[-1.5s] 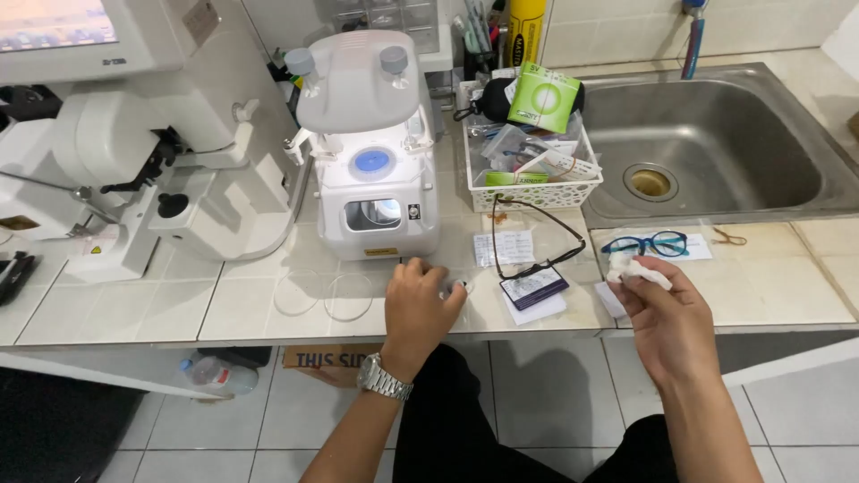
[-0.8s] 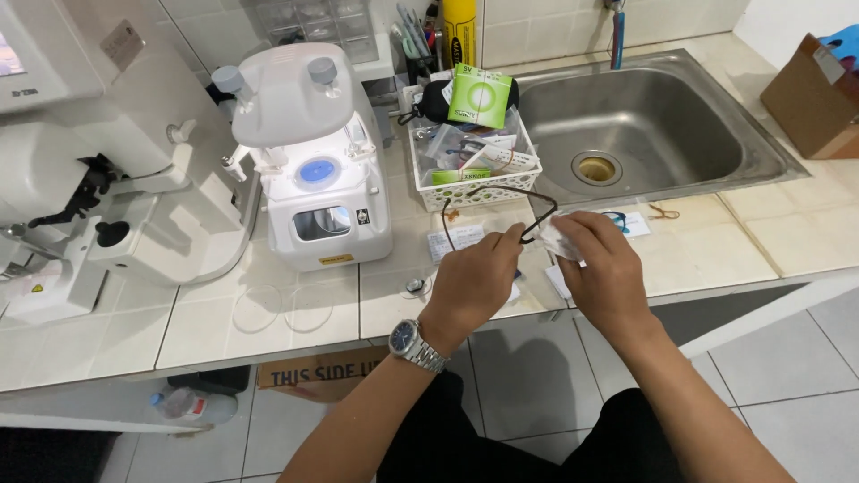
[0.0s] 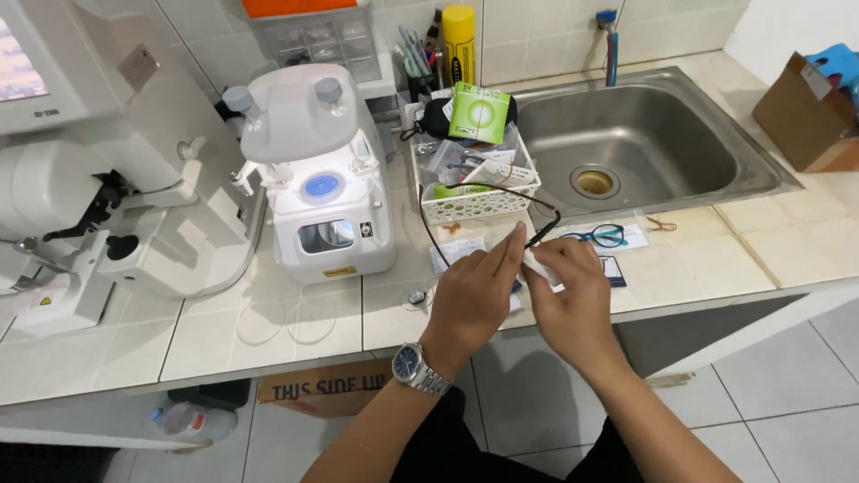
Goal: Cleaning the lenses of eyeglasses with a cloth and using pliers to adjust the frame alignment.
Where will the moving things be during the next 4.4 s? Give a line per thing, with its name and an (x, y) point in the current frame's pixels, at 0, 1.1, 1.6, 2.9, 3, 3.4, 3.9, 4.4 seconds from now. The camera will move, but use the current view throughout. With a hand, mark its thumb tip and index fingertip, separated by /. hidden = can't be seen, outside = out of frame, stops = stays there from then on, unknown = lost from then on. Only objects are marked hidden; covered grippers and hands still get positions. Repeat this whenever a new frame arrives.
dark-framed eyeglasses: (510, 247) (494, 246) (380, 259) (531, 263) (531, 266) (530, 284) (529, 292) (525, 302)
white cleaning tissue: (541, 266) (527, 251) (507, 240) stops
clear lens with blocking pad: (417, 298) (417, 298) hidden (555, 270) (553, 269) (550, 285) (549, 295) (545, 304)
left hand: (506, 260)/(526, 226) (493, 261)/(506, 229) (392, 272)/(394, 241) (524, 273)/(535, 286) (526, 275)/(535, 285) (519, 298)/(532, 301) (521, 310)/(530, 311) (514, 318)/(524, 319)
right hand: (529, 264)/(523, 259) (527, 258)/(516, 257) (451, 287)/(441, 260) (575, 268)/(570, 238) (576, 261)/(567, 253) (574, 263)/(549, 273) (577, 271)/(560, 285) (567, 298)/(554, 301)

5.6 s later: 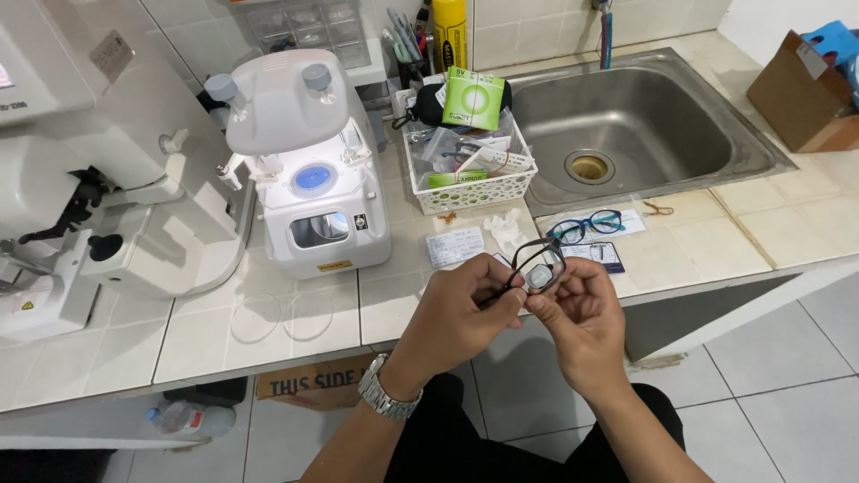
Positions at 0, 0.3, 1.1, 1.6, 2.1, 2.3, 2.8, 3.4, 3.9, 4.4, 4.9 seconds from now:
left hand: (523, 292)/(516, 297) (524, 297)/(518, 301) (531, 301)/(532, 296) (523, 297)/(520, 302) (527, 299)/(520, 300) (530, 289)/(532, 283) (524, 297)/(530, 294) (518, 299)/(523, 302) (514, 292)/(514, 295) (522, 290)/(514, 296) (517, 300)/(517, 305)
right hand: (532, 301)/(557, 274) (540, 302)/(557, 281) (574, 279)/(571, 277) (537, 305)/(561, 277) (540, 301)/(565, 275) (542, 287)/(555, 258) (575, 258)/(562, 263) (563, 275)/(550, 270) (538, 296)/(546, 259) (541, 295)/(554, 261) (558, 259)/(546, 263)

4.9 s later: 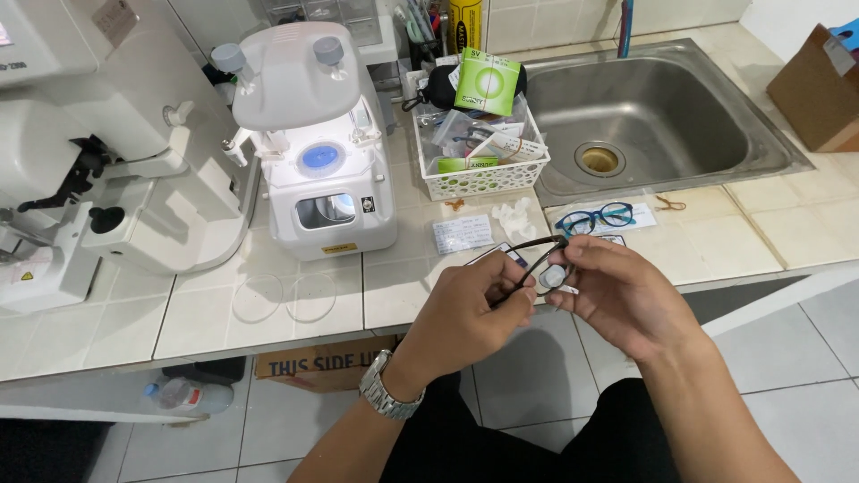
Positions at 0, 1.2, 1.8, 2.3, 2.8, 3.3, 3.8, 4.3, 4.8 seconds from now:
dark-framed eyeglasses: (529, 276) (527, 281) (525, 301) (527, 308) (528, 308) (532, 306) (532, 308) (529, 304) (533, 296)
left hand: (529, 292)/(528, 298) (516, 295)/(523, 299) (527, 291)/(532, 281) (531, 296)/(537, 286) (526, 297)/(532, 279) (533, 306)/(535, 280) (537, 312)/(540, 284) (529, 298)/(532, 283) (528, 295)/(528, 280)
right hand: (571, 252)/(558, 256) (571, 261)/(559, 261) (576, 272)/(558, 265) (571, 273)/(558, 277) (551, 308)/(559, 269) (562, 295)/(561, 281) (566, 294)/(563, 288) (543, 314)/(558, 286) (542, 303)/(563, 284)

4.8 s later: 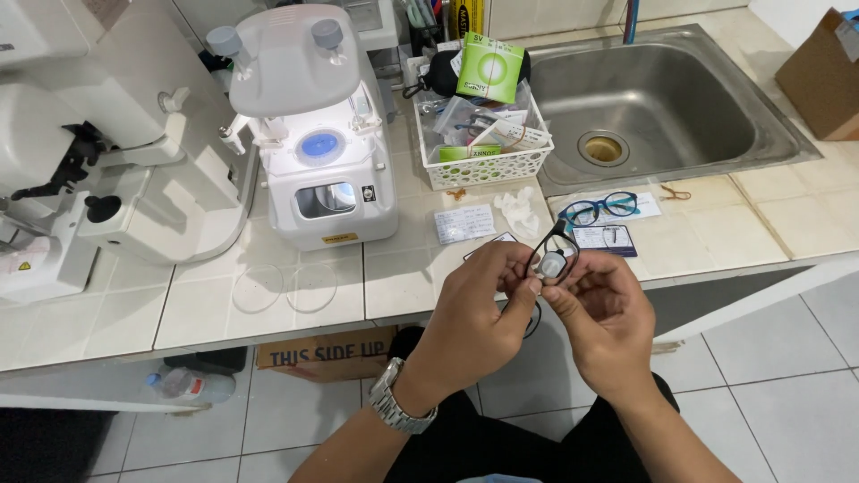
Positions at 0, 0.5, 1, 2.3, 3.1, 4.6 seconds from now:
dark-framed eyeglasses: (537, 284) (543, 278) (543, 280) (534, 271) (538, 280) (523, 225)
clear lens with blocking pad: (552, 264) (557, 257) (555, 257) (544, 246) (519, 265) (549, 194)
left hand: (533, 283)/(533, 268) (537, 280)/(539, 265) (532, 278)/(538, 259) (524, 265)/(524, 253) (514, 244)/(515, 254) (508, 217)/(517, 204)
right hand: (546, 292)/(567, 273) (554, 283)/(573, 268) (584, 248)/(572, 245) (564, 241)/(554, 240) (538, 271)/(531, 263) (555, 222)/(544, 214)

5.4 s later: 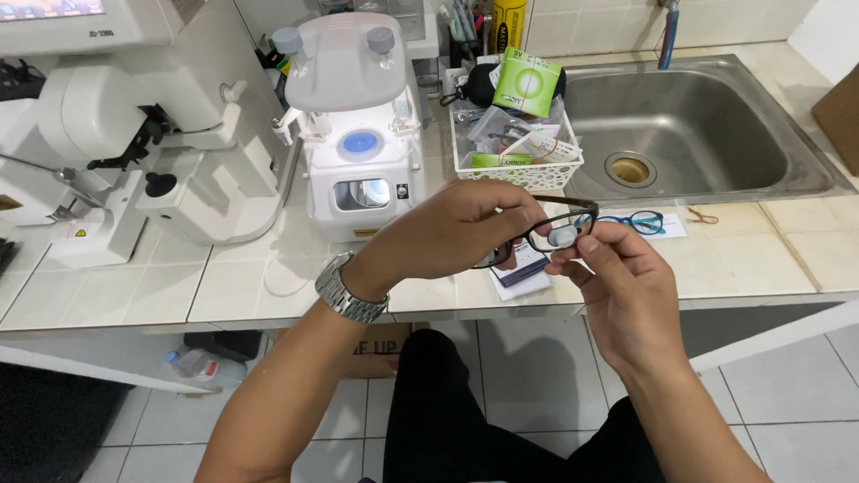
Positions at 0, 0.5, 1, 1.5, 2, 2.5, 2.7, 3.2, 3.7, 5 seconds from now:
dark-framed eyeglasses: (523, 235) (534, 241) (528, 243) (534, 244) (577, 246) (606, 268) (611, 275) (560, 263) (556, 219) (546, 224)
clear lens with blocking pad: (561, 235) (563, 240) (569, 242) (573, 244) (604, 234) (612, 244) (617, 251) (581, 239) (596, 223) (579, 237)
left hand: (532, 216)/(541, 244) (542, 237)/(536, 248) (521, 214)/(544, 237) (528, 232)/(553, 242) (575, 236)/(568, 249) (601, 217)/(591, 255) (607, 221)/(591, 258) (588, 216)/(551, 234) (541, 194)/(535, 232) (532, 237)/(561, 244)
right hand: (587, 241)/(579, 236) (594, 245)/(582, 244) (599, 249)/(588, 242) (604, 255)/(595, 244) (589, 253)/(587, 241) (582, 265)/(580, 264) (599, 276)/(595, 275) (594, 255)/(577, 250) (614, 237)/(606, 234) (593, 259)/(584, 248)

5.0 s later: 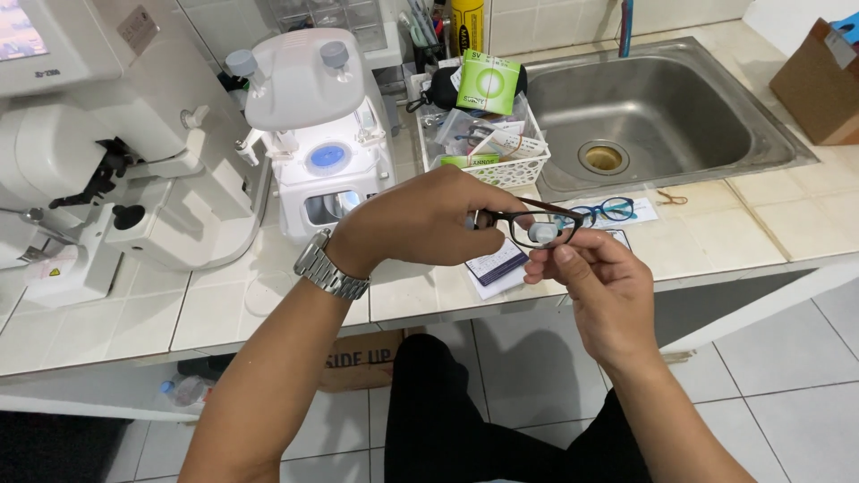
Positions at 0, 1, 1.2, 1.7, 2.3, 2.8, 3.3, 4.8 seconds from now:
dark-framed eyeglasses: (510, 221) (459, 210) (457, 211) (478, 223) (501, 210) (490, 241) (482, 244) (496, 239)
clear lens with blocking pad: (542, 231) (487, 212) (486, 214) (507, 227) (534, 212) (520, 236) (511, 243) (530, 241)
left hand: (493, 235)/(523, 240) (438, 231)/(482, 202) (436, 235)/(481, 206) (462, 246)/(502, 229) (436, 231)/(470, 189) (453, 250)/(486, 225) (466, 255)/(495, 244) (476, 237)/(508, 230)
right hand: (561, 251)/(552, 240) (574, 300)/(564, 276) (579, 293)/(566, 269) (523, 242)/(536, 184) (547, 222)/(552, 186) (534, 243)/(532, 209) (527, 252)/(521, 215) (557, 245)/(549, 211)

